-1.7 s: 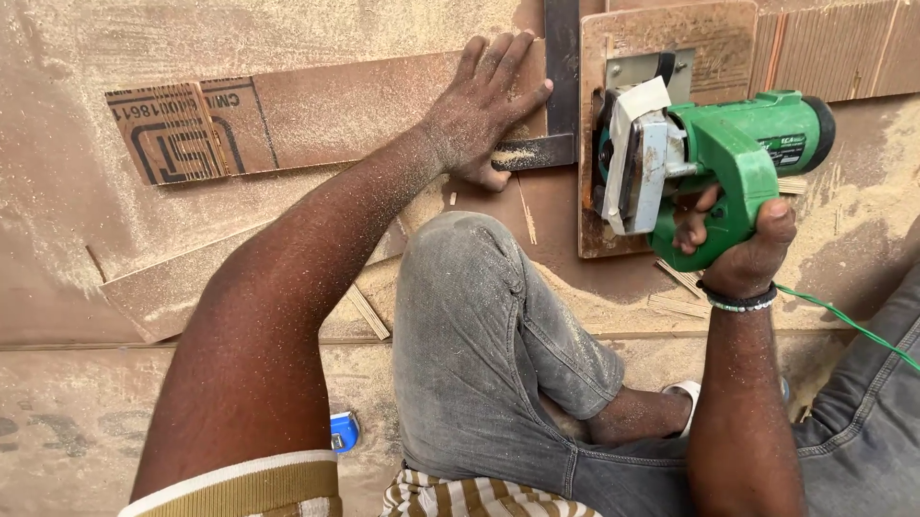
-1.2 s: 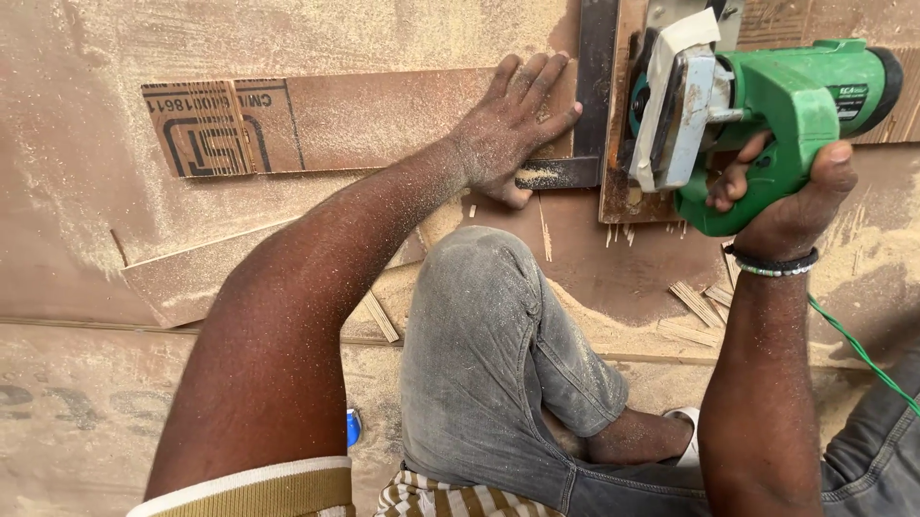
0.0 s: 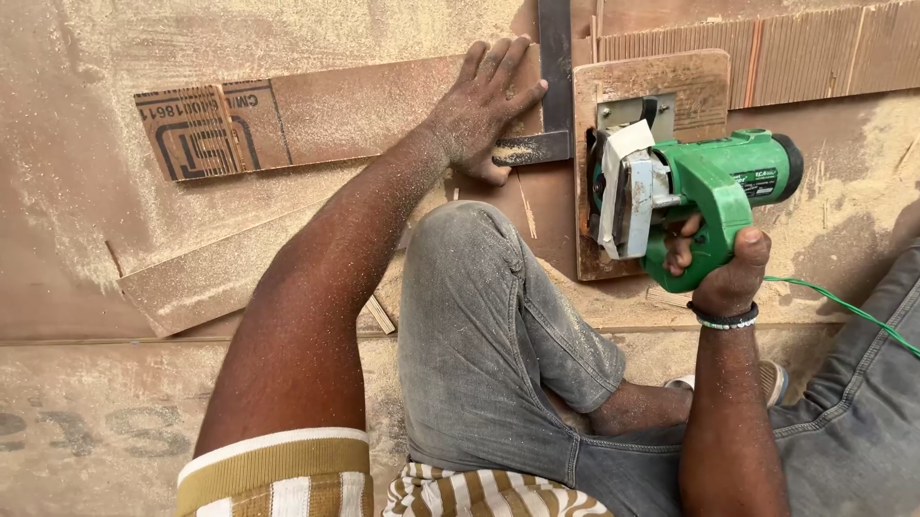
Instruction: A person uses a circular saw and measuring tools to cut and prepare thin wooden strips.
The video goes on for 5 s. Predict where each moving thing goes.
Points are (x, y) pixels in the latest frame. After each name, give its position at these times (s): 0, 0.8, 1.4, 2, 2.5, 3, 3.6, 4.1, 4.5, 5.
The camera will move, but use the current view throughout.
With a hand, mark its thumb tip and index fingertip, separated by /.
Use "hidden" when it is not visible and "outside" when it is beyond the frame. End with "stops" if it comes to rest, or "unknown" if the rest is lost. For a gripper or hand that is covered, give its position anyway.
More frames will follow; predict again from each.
green circular saw with wooden base plate: (678, 180) (682, 99) (744, 65) (676, 172) (668, 124) (673, 34) (700, 169) (661, 165) (661, 115) (666, 35)
left hand: (499, 188)/(542, 85) (496, 189)/(541, 86) (496, 190)/(540, 87) (496, 186)/(534, 84) (484, 186)/(529, 82) (485, 186)/(530, 82) (486, 180)/(529, 82) (479, 180)/(526, 81) stops
right hand: (755, 236)/(688, 235) (783, 141)/(699, 161) (887, 116)/(768, 125) (747, 224)/(686, 225) (745, 169)/(677, 179) (766, 61)/(685, 95) (798, 223)/(716, 234) (730, 225)/(672, 224) (742, 165)/(673, 180) (753, 55)/(674, 78)

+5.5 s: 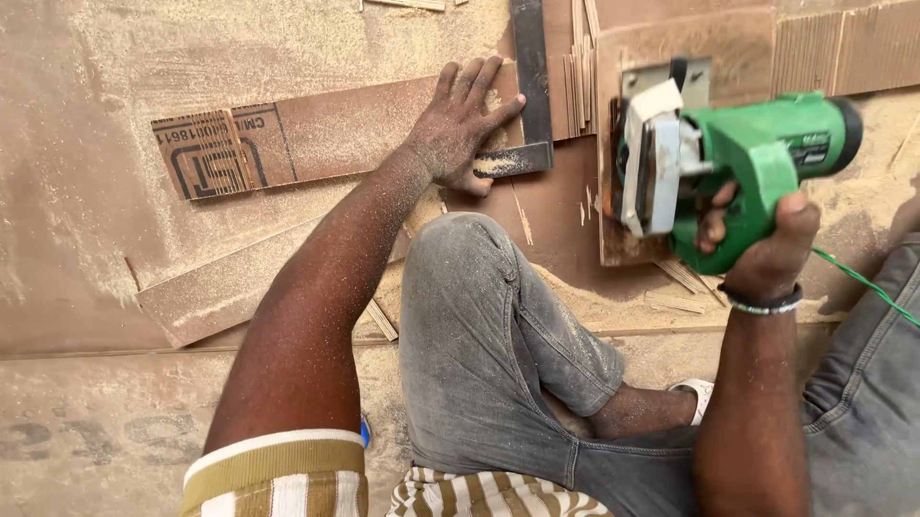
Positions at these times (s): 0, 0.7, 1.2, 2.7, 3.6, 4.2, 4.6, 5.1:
green circular saw with wooden base plate: (714, 151) (651, 174) (655, 93) (801, 199) (804, 253) (813, 262) (780, 267) (780, 267)
black metal try square: (533, 98) (532, 104) (529, 99) (498, 86) (514, 80) stops
bunch of thin plywood strips: hidden hidden hidden (559, 5) (559, 5) (572, 12) (544, 1) outside
left hand: (481, 201)/(520, 100) (473, 200)/(518, 101) (474, 200)/(516, 103) (493, 166)/(473, 88) (552, 111)/(538, 53) outside outside/(533, 6) outside
right hand: (805, 197)/(725, 213) (717, 231)/(660, 234) (729, 127)/(660, 145) (763, 281)/(766, 262) (773, 303)/(757, 296) (786, 306)/(758, 297) (730, 326)/(713, 313) (586, 112)/(602, 89)

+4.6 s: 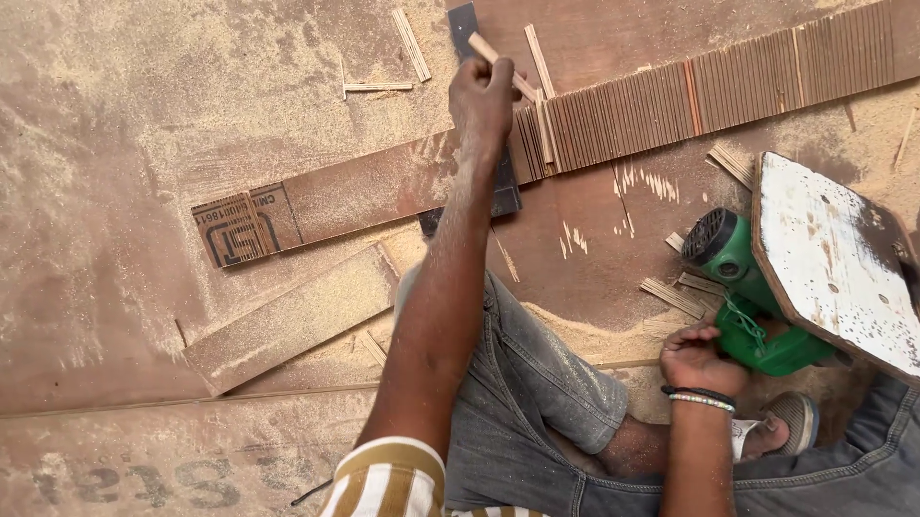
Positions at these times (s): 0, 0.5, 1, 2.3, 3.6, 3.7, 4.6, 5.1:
bunch of thin plywood strips: (500, 66) (491, 44) (489, 41) (522, 60) (540, 88) (540, 88) (550, 86) (564, 82)
thin plywood strip: (543, 129) (543, 129) (550, 140) (554, 151) (540, 175) (541, 174) (554, 174) (559, 109)
left hand: (501, 58)/(501, 70) (502, 60)/(492, 60) (497, 50)/(491, 49) (525, 76)/(518, 80) (538, 99)/(530, 94) (537, 98)/(530, 95) (549, 95)/(538, 100) (599, 117)/(574, 95)
right hand: (742, 336)/(720, 324) (558, 147)/(569, 126) (550, 101)/(558, 103) (546, 172)/(570, 177) (538, 181)/(550, 180) (538, 182)/(550, 181) (552, 176)/(559, 178) (558, 134)/(555, 141)

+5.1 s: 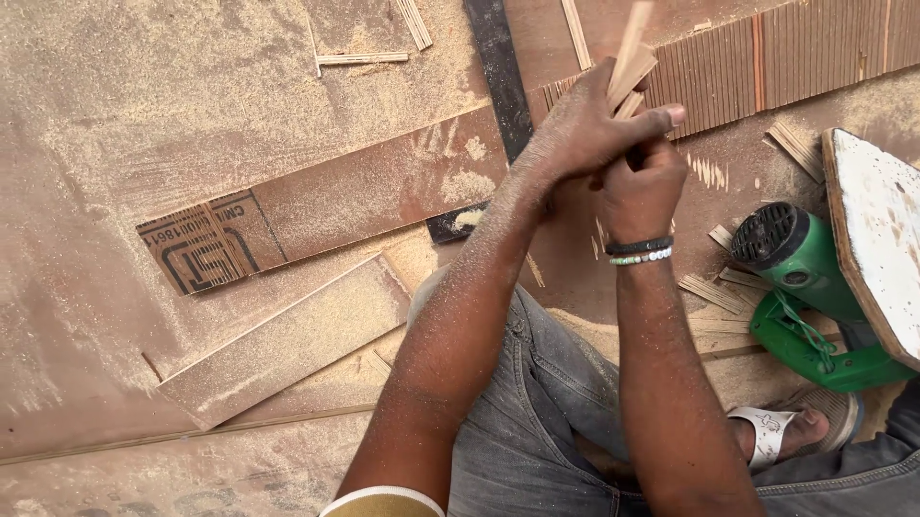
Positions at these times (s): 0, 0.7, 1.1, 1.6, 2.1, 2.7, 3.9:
bunch of thin plywood strips: (630, 69) (461, 15) (568, 98) (622, 304) (635, 289) (622, 238) (616, 219)
left hand: (675, 115)/(632, 77) (516, 11)/(516, 33) (633, 131)/(616, 175) (672, 351)/(682, 321) (675, 356)/(674, 335) (615, 311)/(615, 277) (643, 136)/(595, 53)
right hand: (616, 134)/(612, 142) (568, 24)/(584, 21) (662, 268)/(694, 207) (714, 328)/(684, 325) (684, 285)/(656, 296) (639, 234)/(620, 242) outside

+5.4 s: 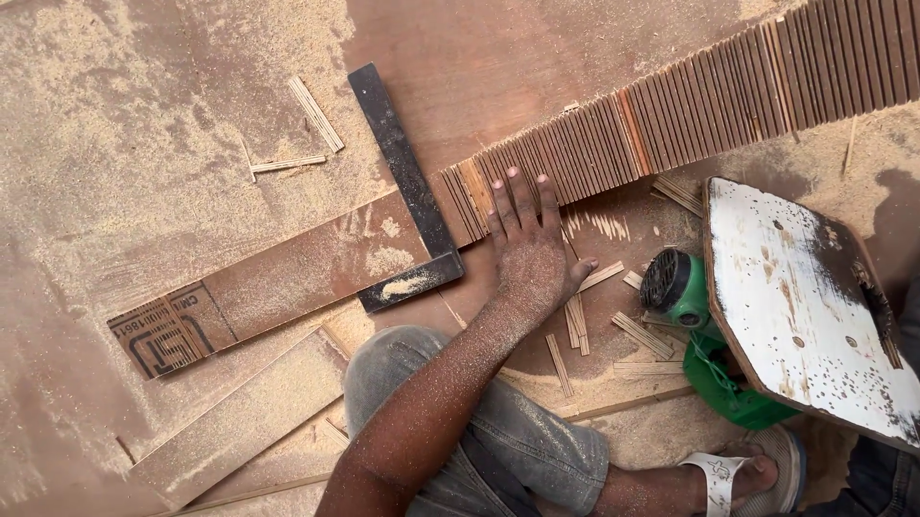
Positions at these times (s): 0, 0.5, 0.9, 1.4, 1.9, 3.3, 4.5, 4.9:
blue tape measure: hidden hidden hidden hidden outside outside (388, 394) (388, 388)
left hand: (595, 260)/(539, 173) (594, 260)/(541, 171) (594, 261)/(541, 177) (556, 269)/(495, 211) (414, 488)/(373, 462) (415, 498)/(399, 455) (393, 373)/(389, 363) (393, 366)/(388, 355)

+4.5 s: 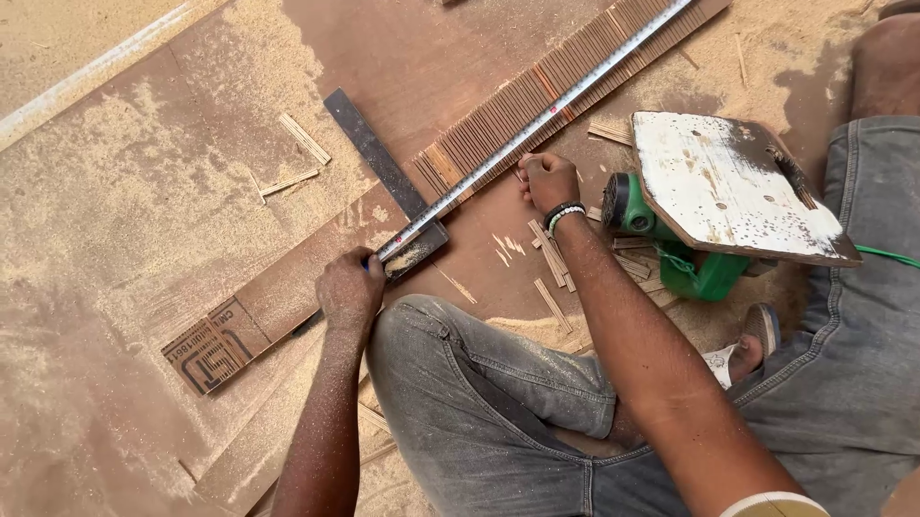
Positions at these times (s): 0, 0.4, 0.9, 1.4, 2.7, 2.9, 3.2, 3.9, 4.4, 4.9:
black metal try square: (394, 184) (394, 184) (394, 184) (394, 184) (394, 184) (394, 184) (390, 182) (201, 456) outside outside
blue tape measure: (368, 264) (368, 264) (362, 248) (360, 246) (453, 377) (491, 320) (502, 317) (483, 366) (478, 376) (396, 308)
left hand: (372, 256)/(369, 257) (372, 253)/(368, 252) (373, 238)/(369, 237) (369, 240)/(365, 239) (487, 341)/(444, 293) (440, 288)/(409, 258) (414, 262)/(386, 244) (243, 477)/(215, 478) (374, 462)/(347, 457) (406, 301)/(395, 281)
right hand: (529, 159)/(521, 167) (548, 236)/(547, 233) (592, 334)/(594, 320) (576, 322)/(583, 311) (494, 277)/(478, 277) (510, 281)/(496, 289) (517, 278)/(505, 288) (495, 320)/(473, 333) (477, 337)/(463, 336) (558, 199)/(545, 202)

